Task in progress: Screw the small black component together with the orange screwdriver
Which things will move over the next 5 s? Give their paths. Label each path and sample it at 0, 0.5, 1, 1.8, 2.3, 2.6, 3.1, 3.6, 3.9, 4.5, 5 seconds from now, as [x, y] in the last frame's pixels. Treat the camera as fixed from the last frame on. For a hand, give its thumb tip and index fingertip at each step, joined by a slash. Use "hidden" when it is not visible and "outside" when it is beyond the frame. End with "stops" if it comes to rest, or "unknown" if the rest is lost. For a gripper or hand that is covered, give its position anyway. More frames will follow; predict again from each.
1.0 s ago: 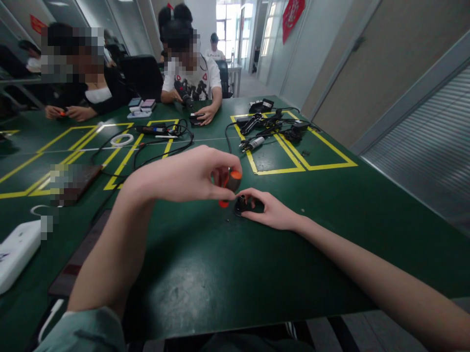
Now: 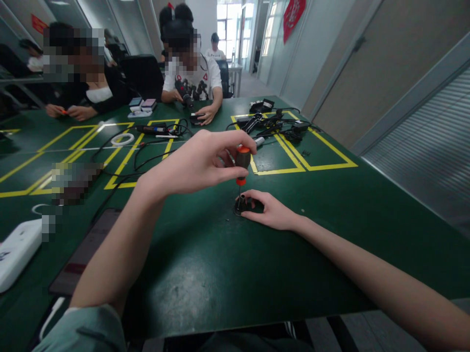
left hand: [247, 174]/[253, 160] [258, 169]/[236, 171] [268, 143]/[260, 176] [252, 145]/[255, 170] [260, 144]/[261, 157] [259, 146]/[253, 163] [243, 149]/[249, 171] [242, 155]/[249, 168] [249, 160]/[247, 177] [241, 145]/[242, 175] [246, 157]/[242, 170]
right hand: [241, 214]/[236, 202] [240, 215]/[236, 203] [240, 214]/[237, 205] [244, 211]/[239, 206] [242, 202]/[239, 194] [240, 204]/[235, 196] [237, 211]/[229, 203] stops

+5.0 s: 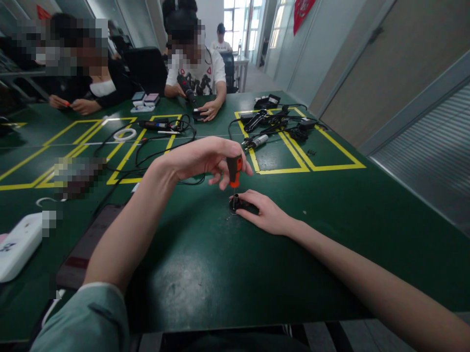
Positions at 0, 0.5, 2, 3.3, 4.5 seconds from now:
left hand: [246, 157]/[242, 170] [245, 144]/[250, 172] [245, 144]/[243, 176] [241, 148]/[245, 167] [244, 139]/[247, 171]

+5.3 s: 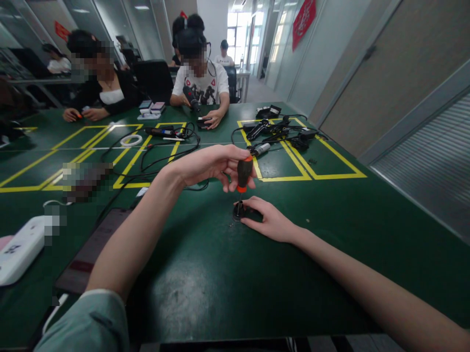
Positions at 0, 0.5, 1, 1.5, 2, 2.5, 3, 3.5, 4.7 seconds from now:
left hand: [257, 157]/[253, 180] [257, 146]/[253, 180] [260, 157]/[257, 176] [259, 156]/[261, 168] [256, 150]/[255, 168] [261, 163]/[256, 175] [260, 157]/[252, 172] [261, 158]/[254, 174] [255, 162]/[253, 176]

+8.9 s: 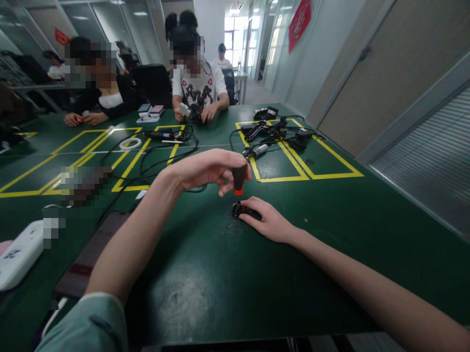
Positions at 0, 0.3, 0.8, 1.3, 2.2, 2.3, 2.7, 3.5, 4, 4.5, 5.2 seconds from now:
left hand: [250, 167]/[249, 180] [246, 162]/[248, 177] [245, 158]/[246, 182] [249, 161]/[244, 178] [263, 170]/[250, 180] [257, 167]/[251, 176] [248, 166]/[240, 177] [249, 169]/[258, 154] [255, 165]/[253, 159] [259, 172]/[267, 158] [262, 169]/[260, 173]

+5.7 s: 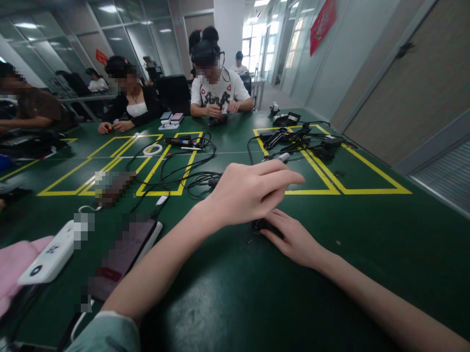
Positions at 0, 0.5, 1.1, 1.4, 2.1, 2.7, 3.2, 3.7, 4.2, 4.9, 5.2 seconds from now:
orange and black screwdriver: [266, 198] [265, 201] hidden hidden [266, 189] [264, 191] [262, 188] [263, 191] [268, 195] [260, 192] [256, 186]
left hand: [282, 184]/[295, 187] [275, 191]/[283, 187] [286, 193]/[283, 193] [277, 187]/[293, 185] [278, 194]/[272, 189] [272, 190]/[274, 191] [262, 191]/[273, 191] [265, 198]/[278, 195] [269, 197]/[279, 194] [272, 186]/[284, 195] [300, 172]/[284, 192]

